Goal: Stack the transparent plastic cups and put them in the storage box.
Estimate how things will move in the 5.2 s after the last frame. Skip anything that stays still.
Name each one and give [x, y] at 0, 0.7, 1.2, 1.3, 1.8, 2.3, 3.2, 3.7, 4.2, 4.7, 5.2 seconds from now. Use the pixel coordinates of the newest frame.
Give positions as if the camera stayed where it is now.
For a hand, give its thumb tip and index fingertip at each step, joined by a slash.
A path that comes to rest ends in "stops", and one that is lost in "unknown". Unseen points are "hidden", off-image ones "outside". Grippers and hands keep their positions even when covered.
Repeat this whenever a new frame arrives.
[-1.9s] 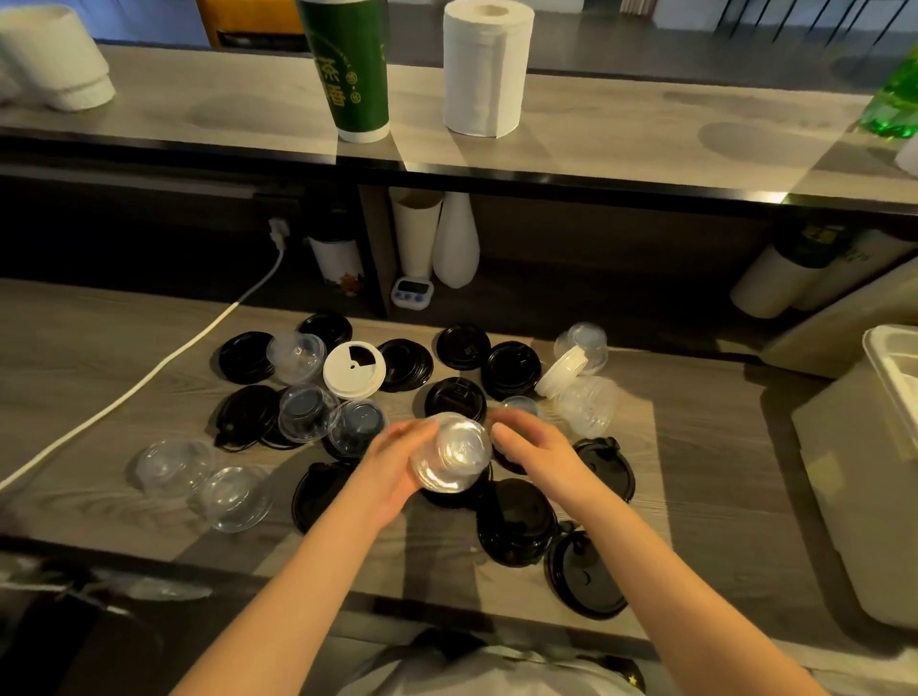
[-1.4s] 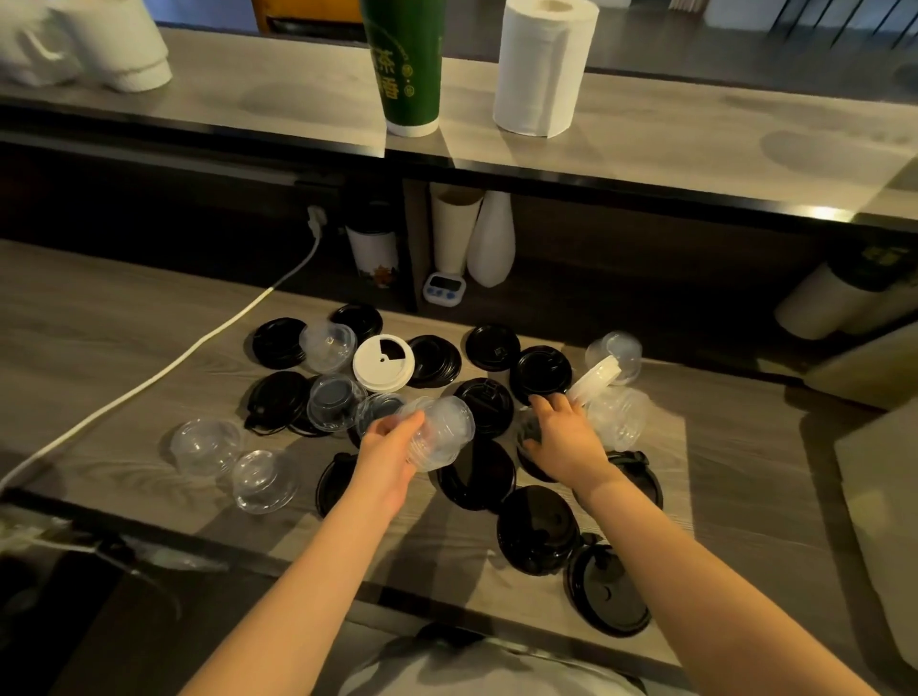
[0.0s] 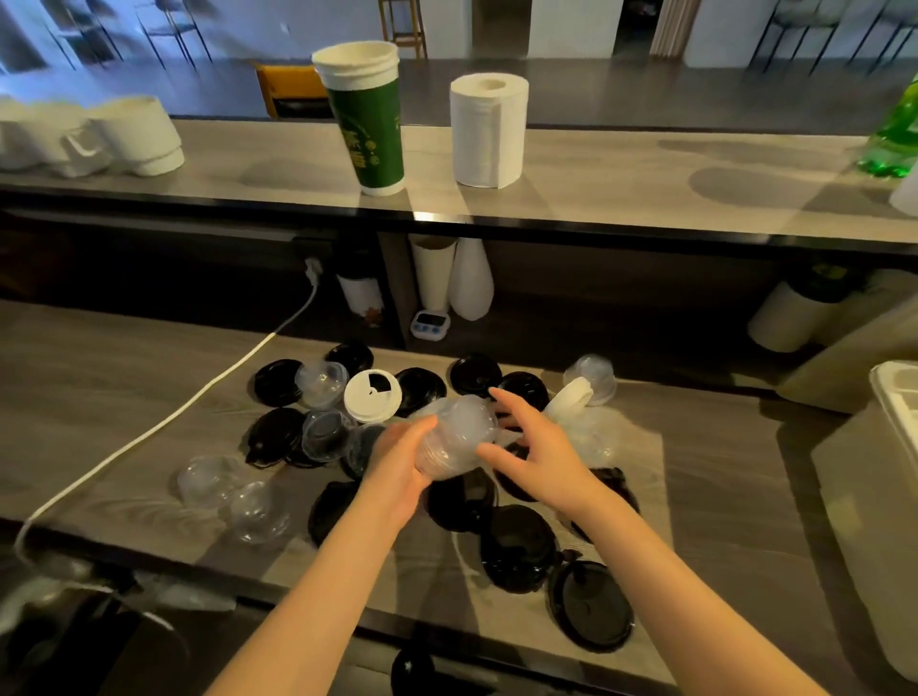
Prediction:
stack of clear plastic cups: [453, 438] [276, 397] [307, 406] [310, 400] [285, 388] [243, 388] [294, 389] [298, 386] [292, 416] [228, 417] [224, 426]
clear plastic cup: [364, 446] [371, 447] [337, 385] [340, 392] hidden hidden hidden hidden hidden hidden hidden
clear plastic cup: [326, 433] [326, 433] [326, 433] [326, 433] [326, 433] [316, 433] [307, 375] hidden hidden hidden hidden
left hand: [436, 420]/[437, 413] [259, 390]/[259, 390] [289, 383]/[298, 379] [283, 378]/[304, 380] [269, 374]/[277, 370] [225, 378]/[222, 380] [272, 364]/[293, 375] [290, 378]/[299, 373] [273, 404]/[296, 388] [220, 408]/[226, 400] [215, 413]/[209, 417]
right hand: [472, 446]/[486, 385] [360, 458]/[373, 412] [314, 396]/[333, 351] [304, 403]/[322, 351] [283, 407]/[299, 338] [320, 443]/[314, 398] [291, 397]/[304, 340] [294, 390]/[323, 335] [284, 424]/[301, 386] [240, 436]/[268, 394] [249, 531]/[239, 483]

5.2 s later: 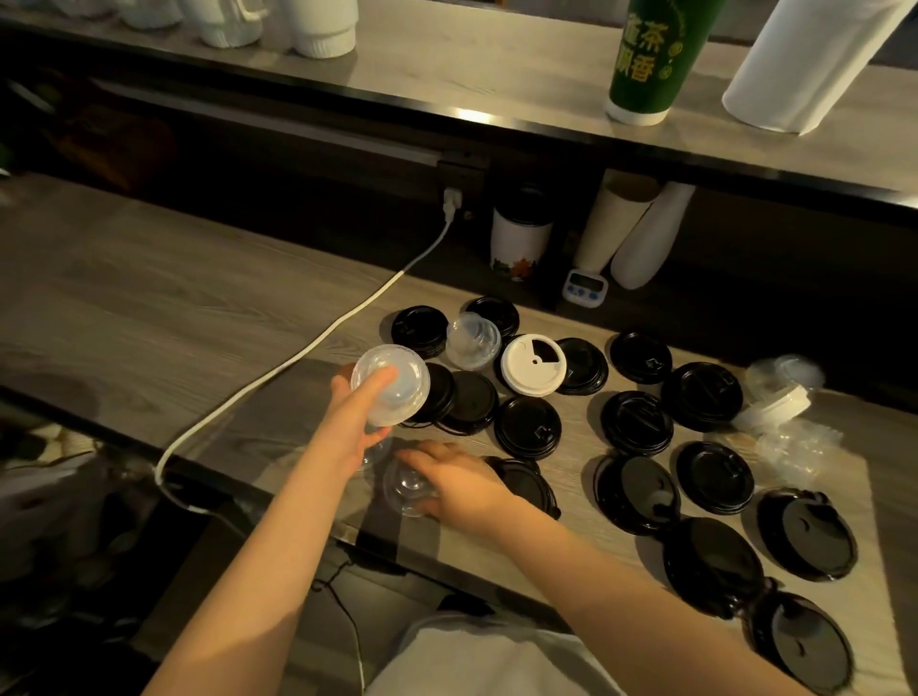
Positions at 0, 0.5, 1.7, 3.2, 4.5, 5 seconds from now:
stack of clear plastic cups: [390, 383] [436, 378] [671, 428] outside outside outside
clear plastic cup: [410, 484] [534, 398] hidden hidden hidden hidden
left hand: [390, 370]/[368, 369] [448, 355]/[407, 368] [677, 403]/[646, 390] outside outside outside
right hand: [413, 502]/[396, 446] [525, 414]/[535, 363] [719, 424]/[710, 381] outside outside outside

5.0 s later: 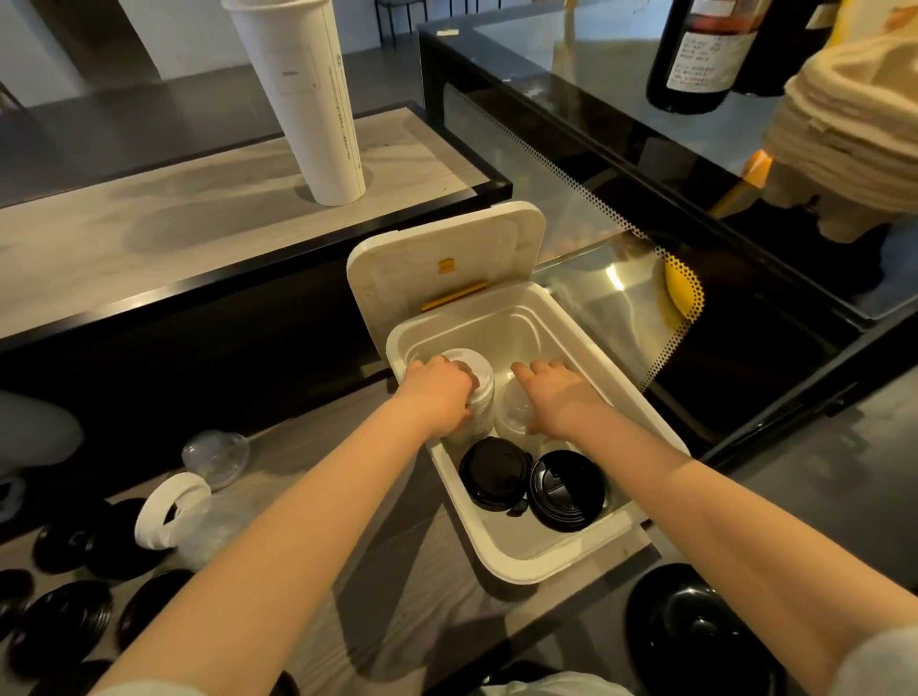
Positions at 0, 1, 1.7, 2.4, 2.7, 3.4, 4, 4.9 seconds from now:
stack of clear plastic cups: [516, 408] [499, 420] [499, 420] hidden hidden hidden hidden hidden
clear plastic cup stack: [215, 530] [215, 530] [204, 527] [32, 608] [5, 627] [26, 550] [56, 550] outside
clear plastic cup: [215, 456] [215, 456] [215, 456] [215, 456] [215, 456] [211, 458] [124, 486] outside
left hand: [468, 402]/[471, 383] [87, 585]/[82, 544] [99, 571]/[103, 539] outside/[21, 599] outside/[5, 598] outside outside outside
right hand: [527, 429]/[514, 368] [204, 534]/[207, 484] [171, 579]/[193, 500] outside outside [178, 483]/[203, 429] [81, 522]/[114, 452] outside

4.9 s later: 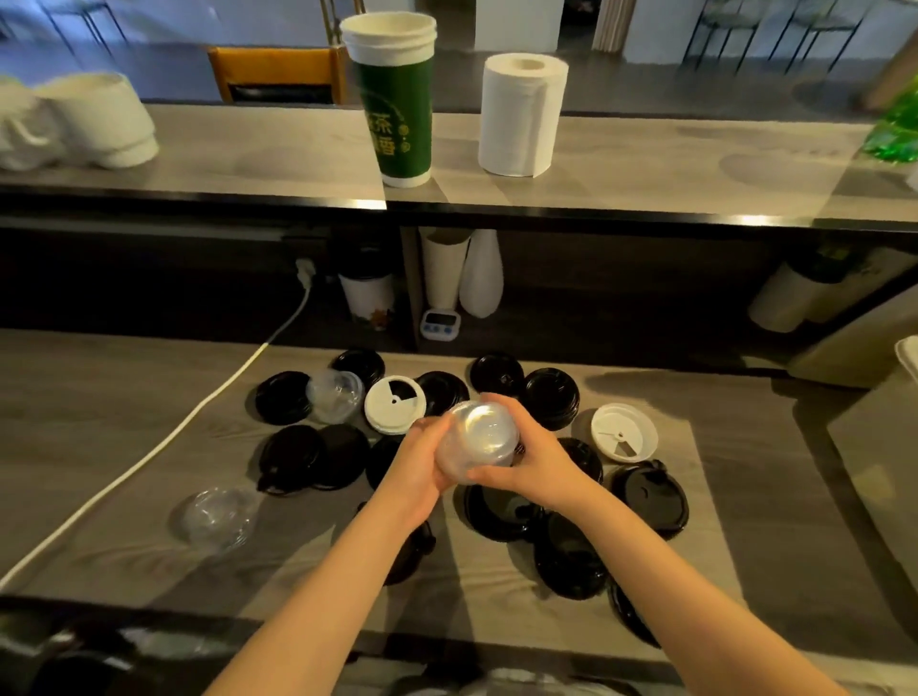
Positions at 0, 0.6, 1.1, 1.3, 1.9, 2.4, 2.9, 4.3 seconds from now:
clear plastic cup stack: [476, 441] [384, 458] [373, 464] [387, 468] [483, 428] [509, 427] [508, 429] [466, 370]
clear plastic cup: [218, 518] [218, 518] [236, 509] [248, 498] [435, 393] [491, 399] hidden hidden
left hand: [450, 413]/[463, 418] [281, 479]/[225, 449] [266, 516]/[216, 494] [275, 503]/[219, 483] [470, 421]/[432, 366] [515, 430]/[496, 366] [518, 451]/[496, 366] [352, 387]/[313, 366]
right hand: [461, 477]/[476, 397] [375, 488]/[385, 418] [369, 490]/[378, 426] [377, 492]/[394, 428] [465, 464]/[474, 389] [516, 458]/[504, 389] [519, 408]/[499, 395] [471, 353]/[474, 355]

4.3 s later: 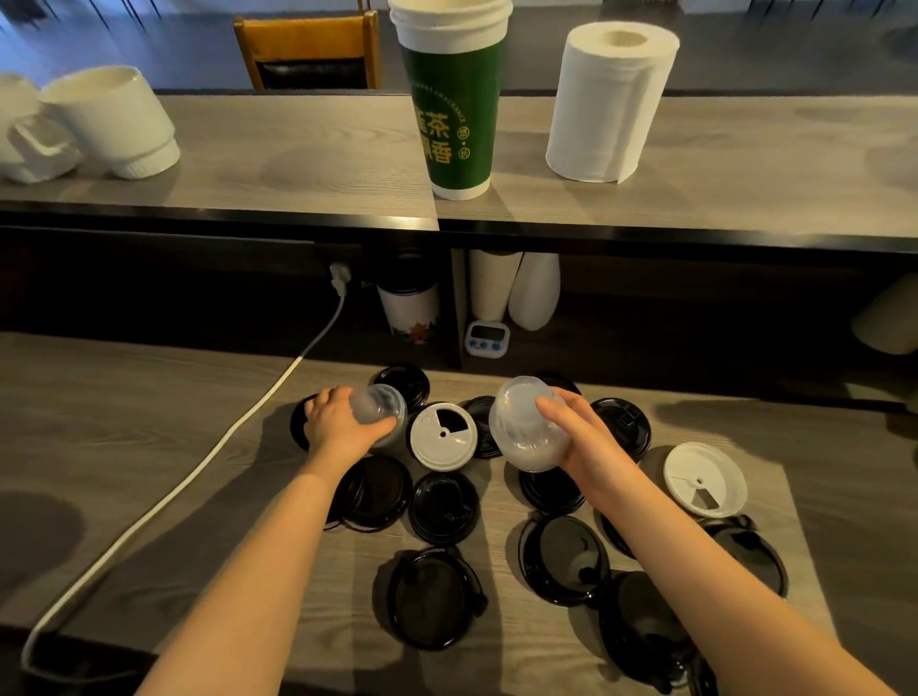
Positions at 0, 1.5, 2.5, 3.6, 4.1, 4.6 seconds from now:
clear plastic cup stack: [529, 423] [807, 490] outside outside outside outside
left hand: [392, 419]/[349, 393] [809, 437]/[720, 396] outside outside outside outside
right hand: [534, 402]/[533, 394] [884, 480]/[813, 444] outside outside outside outside

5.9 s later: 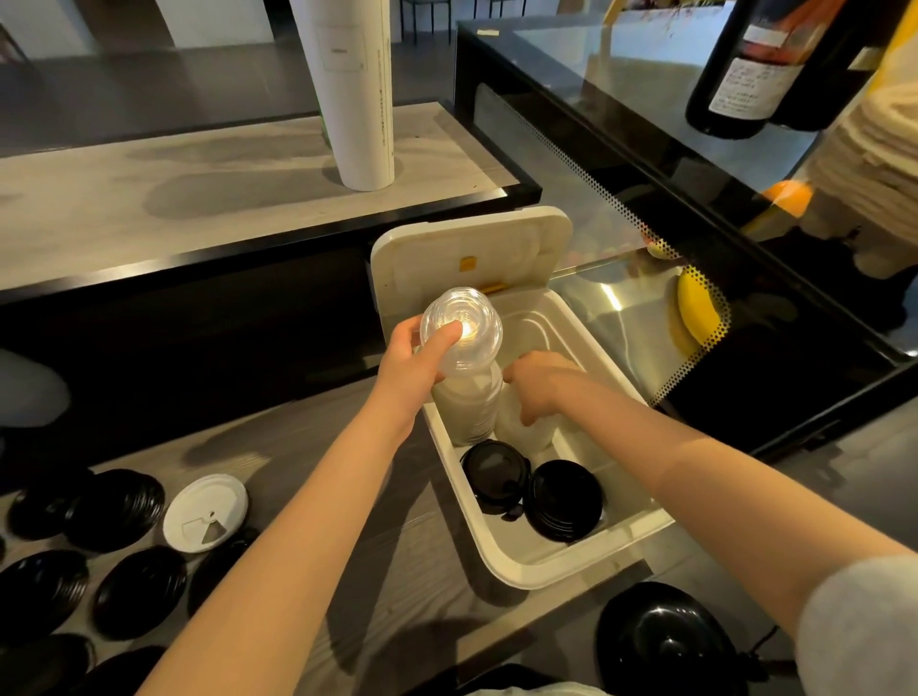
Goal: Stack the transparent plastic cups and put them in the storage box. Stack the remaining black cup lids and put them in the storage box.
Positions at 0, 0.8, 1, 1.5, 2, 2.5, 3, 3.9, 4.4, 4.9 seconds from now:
clear plastic cup stack: [460, 330] [543, 348] [552, 341] [534, 372] [528, 385] stops
left hand: [457, 323]/[435, 315] [546, 325]/[494, 305] [530, 307]/[499, 303] [478, 397]/[470, 382] [476, 398]/[468, 389] [470, 384]/[463, 368] [267, 429]/[266, 386] outside/[95, 655] [57, 654]/[73, 663] outside
right hand: [524, 421]/[509, 387] [539, 385]/[529, 278] [545, 374]/[546, 283] [524, 402]/[522, 327] [539, 407]/[529, 346] [527, 404]/[529, 324] [352, 440]/[354, 390] outside/[238, 656] outside/[86, 599] [198, 584]/[278, 520]

